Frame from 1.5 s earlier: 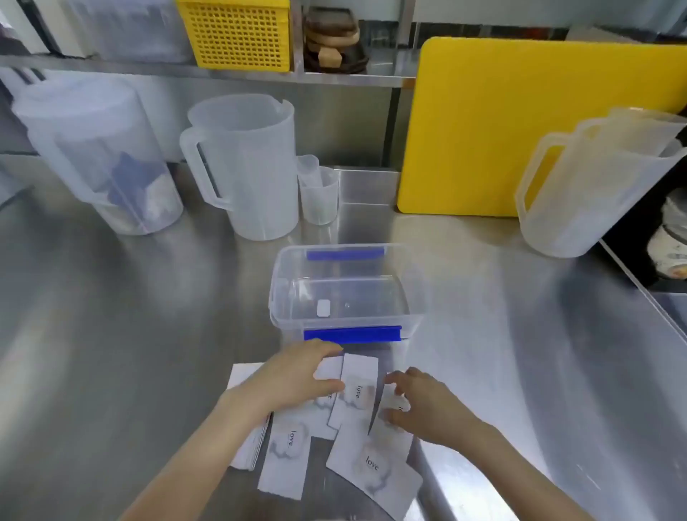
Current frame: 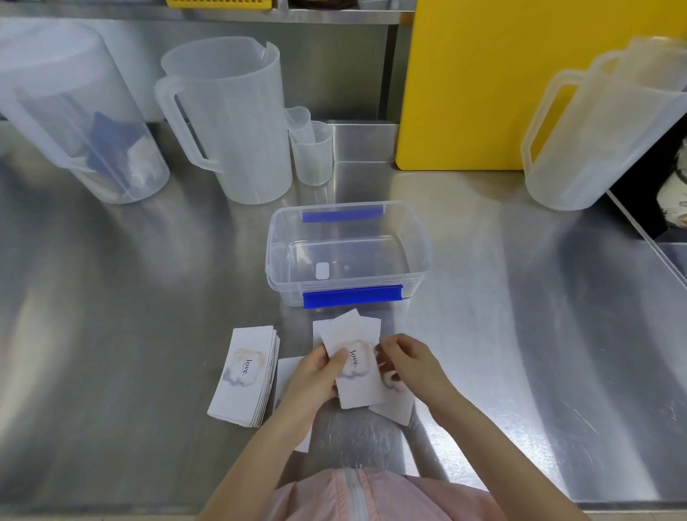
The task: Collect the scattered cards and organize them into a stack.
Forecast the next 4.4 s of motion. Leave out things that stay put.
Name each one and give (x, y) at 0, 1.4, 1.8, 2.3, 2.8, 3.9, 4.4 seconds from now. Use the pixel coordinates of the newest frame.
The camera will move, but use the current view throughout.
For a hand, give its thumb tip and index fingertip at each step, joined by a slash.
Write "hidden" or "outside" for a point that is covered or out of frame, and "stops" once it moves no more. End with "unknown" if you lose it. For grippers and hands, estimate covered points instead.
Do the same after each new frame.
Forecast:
small bunch of white love cards: (353, 360) (317, 371) (308, 377) (313, 365) (303, 370) (302, 359) (263, 360)
white love card: (395, 400) (344, 365) (338, 344) hidden hidden hidden hidden
white love card: (319, 331) (319, 331) (319, 331) (319, 331) (321, 345) hidden hidden
white love card: (290, 392) (290, 392) (290, 392) (290, 392) (290, 392) (290, 392) (286, 422)
left hand: (345, 351)/(353, 343) (309, 355)/(313, 345) (298, 361)/(307, 353) (307, 349)/(310, 335) (289, 358)/(291, 342) (292, 345)/(295, 340) (250, 347)/(259, 339)
right hand: (381, 337)/(380, 349) (349, 344)/(355, 337) (349, 358)/(361, 354) (330, 353)/(328, 367) (318, 353)/(355, 334) (313, 347)/(327, 342) (301, 381)/(315, 346)

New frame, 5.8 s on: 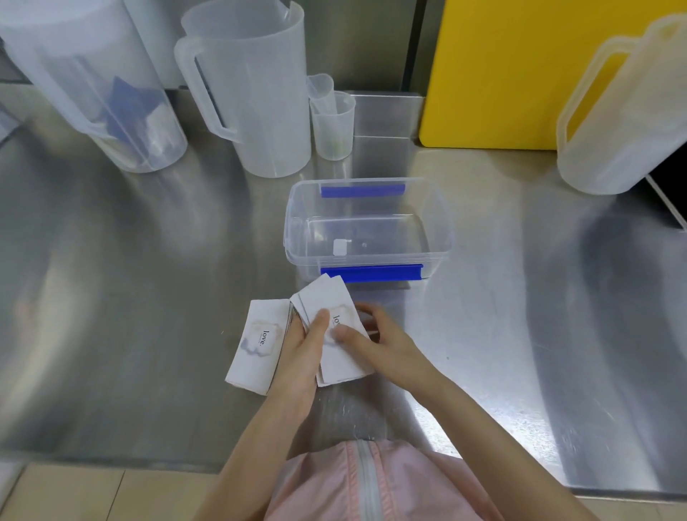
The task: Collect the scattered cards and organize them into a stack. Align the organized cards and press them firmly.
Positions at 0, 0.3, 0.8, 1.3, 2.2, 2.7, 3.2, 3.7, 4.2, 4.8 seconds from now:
small bunch of white love cards: (334, 329) (356, 321) (380, 342) (378, 338) (373, 329) (301, 321) (262, 334) hidden hidden hidden
thick stack of white love cards: (259, 345) (259, 345) (259, 345) (259, 345) (259, 345) (259, 345) (259, 345) (244, 342) (252, 341) (309, 323)
left hand: (325, 309)/(326, 294) (339, 308)/(336, 295) (366, 353)/(355, 327) (354, 348)/(356, 329) (352, 320)/(353, 304) (289, 289)/(281, 275) (270, 300)/(271, 282) (263, 309)/(249, 305) (277, 320)/(283, 333) (328, 319)/(306, 284)
right hand: (334, 329)/(345, 306) (377, 338)/(374, 316) (403, 358)/(389, 314) (411, 348)/(401, 317) (386, 340)/(393, 326) (312, 317)/(314, 317) (271, 333)/(283, 334) (273, 324)/(298, 325) (278, 339)/(278, 341) (324, 334)/(326, 294)

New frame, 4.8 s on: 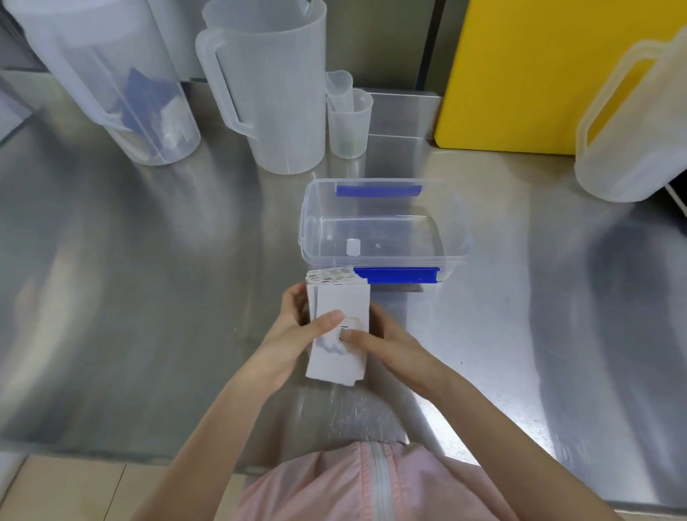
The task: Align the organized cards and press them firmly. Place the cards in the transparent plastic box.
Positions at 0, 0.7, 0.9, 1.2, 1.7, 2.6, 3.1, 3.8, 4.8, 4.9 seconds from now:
thick stack of white love cards: (338, 328) (374, 324) (386, 324) (381, 341) (398, 339) (394, 338) (392, 339) (404, 330) (364, 206) (361, 194)
left hand: (345, 321)/(323, 285) (386, 363)/(361, 296) (385, 363)/(365, 279) (374, 374)/(347, 293) (373, 375)/(355, 309) (376, 370)/(352, 302) (377, 373)/(352, 309) (379, 361)/(361, 300) (356, 212)/(341, 197) (352, 200)/(340, 192)
right hand: (341, 336)/(342, 295) (359, 369)/(377, 298) (380, 364)/(389, 293) (385, 362)/(374, 299) (440, 315)/(432, 289) (388, 370)/(410, 301) (388, 368)/(399, 318) (393, 366)/(403, 296) (356, 227)/(366, 207) (355, 219)/(363, 206)

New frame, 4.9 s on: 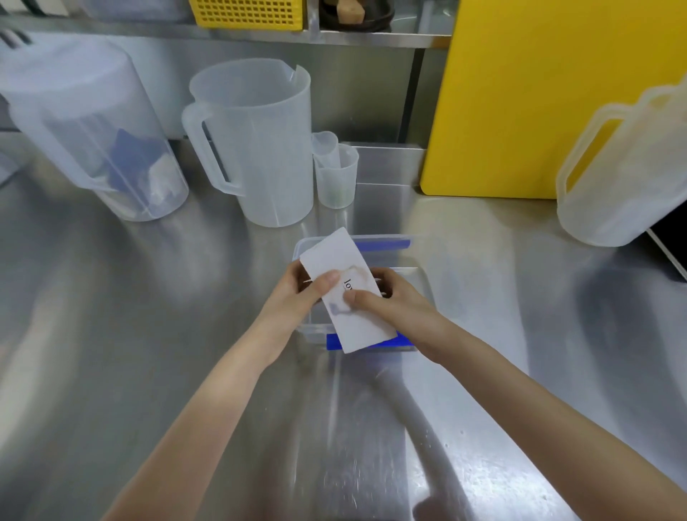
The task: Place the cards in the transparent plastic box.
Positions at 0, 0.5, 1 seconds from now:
thick stack of white love cards: (348, 290) (335, 276) (319, 288)
left hand: (340, 274)/(329, 259) (297, 260)/(285, 250) (297, 258)/(303, 254)
right hand: (344, 293)/(352, 274) (329, 275)/(334, 289) (311, 286)/(321, 296)

